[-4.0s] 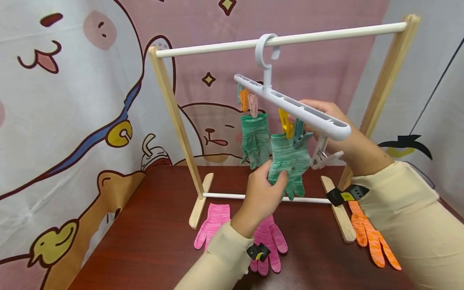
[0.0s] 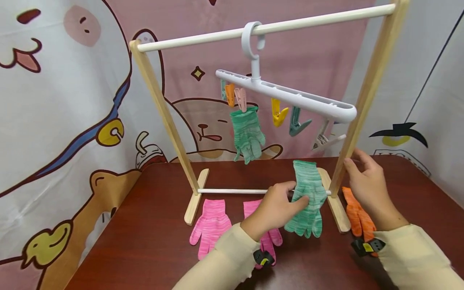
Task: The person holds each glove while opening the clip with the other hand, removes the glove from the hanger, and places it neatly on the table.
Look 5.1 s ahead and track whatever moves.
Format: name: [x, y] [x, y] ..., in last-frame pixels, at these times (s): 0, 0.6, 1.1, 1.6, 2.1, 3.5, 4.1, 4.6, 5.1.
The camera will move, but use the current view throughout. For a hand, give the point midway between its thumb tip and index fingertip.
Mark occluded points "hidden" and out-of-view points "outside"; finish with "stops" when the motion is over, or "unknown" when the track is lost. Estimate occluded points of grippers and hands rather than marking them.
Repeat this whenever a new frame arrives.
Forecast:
green knit glove: [308, 197] [321, 218] [324, 227] [320, 231] [319, 232] [319, 237] stops
left hand: [311, 202] [330, 218] [329, 221] [319, 226] [312, 228] [310, 222] [312, 217] [294, 165] [254, 139]

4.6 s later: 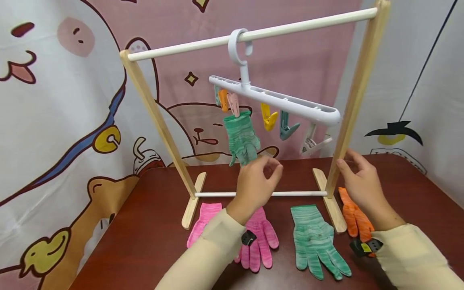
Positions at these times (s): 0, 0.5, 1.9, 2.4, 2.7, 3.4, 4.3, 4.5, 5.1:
green knit glove: [242, 138] [242, 138] [248, 144] [248, 147] stops
white plastic clip hanger: [261, 95] [261, 95] [261, 95] [265, 92] [265, 92] [260, 87] [254, 86] stops
pale pink clip: [233, 104] [233, 104] [233, 104] [233, 104] [233, 104] [233, 104] [233, 104] [233, 104] [221, 119]
left hand: [287, 167] [247, 143] [250, 148] [251, 155] [252, 157] stops
right hand: [346, 154] [346, 154] [345, 154] [346, 154] [346, 155] [337, 148] [258, 127] [248, 122] [235, 110]

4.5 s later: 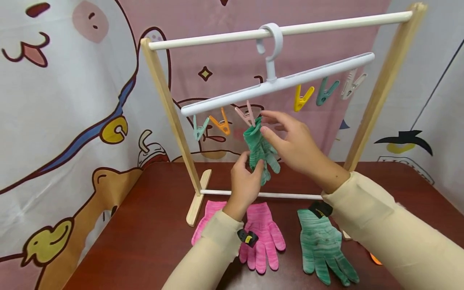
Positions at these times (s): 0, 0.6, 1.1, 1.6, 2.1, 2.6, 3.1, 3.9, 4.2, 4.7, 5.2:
right hand: [266, 120] [253, 107] [248, 106] [250, 108] [243, 105] [242, 107] [239, 106] [239, 102] stops

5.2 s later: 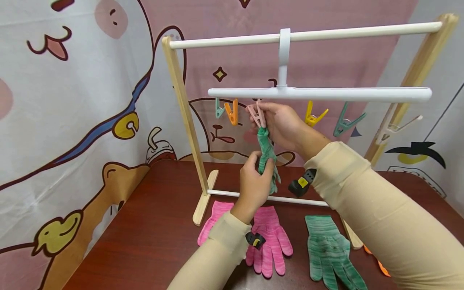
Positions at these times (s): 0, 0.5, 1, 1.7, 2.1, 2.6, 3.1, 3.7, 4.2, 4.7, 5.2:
green knit glove: [267, 156] [270, 161] [271, 165] [270, 164] [271, 164] [270, 164] [270, 163] [271, 164] stops
pale pink clip: [258, 116] [258, 116] [247, 116] stops
right hand: [258, 106] [257, 105] [253, 108] [276, 122] [311, 134] [370, 140] [400, 147] [369, 156] [369, 160] [369, 165] [369, 165]

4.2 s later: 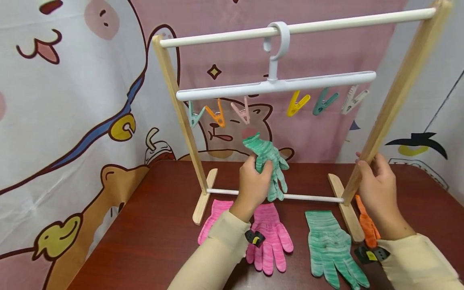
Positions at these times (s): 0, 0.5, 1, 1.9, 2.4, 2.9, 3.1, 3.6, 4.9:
green knit glove: [268, 161] [269, 162] [271, 163] [273, 164] [268, 165] [253, 171] [246, 176] [214, 191] [184, 207]
left hand: [276, 159] [277, 161] [278, 161] [280, 162] [274, 164] [261, 169] [252, 176] [218, 184] [185, 198]

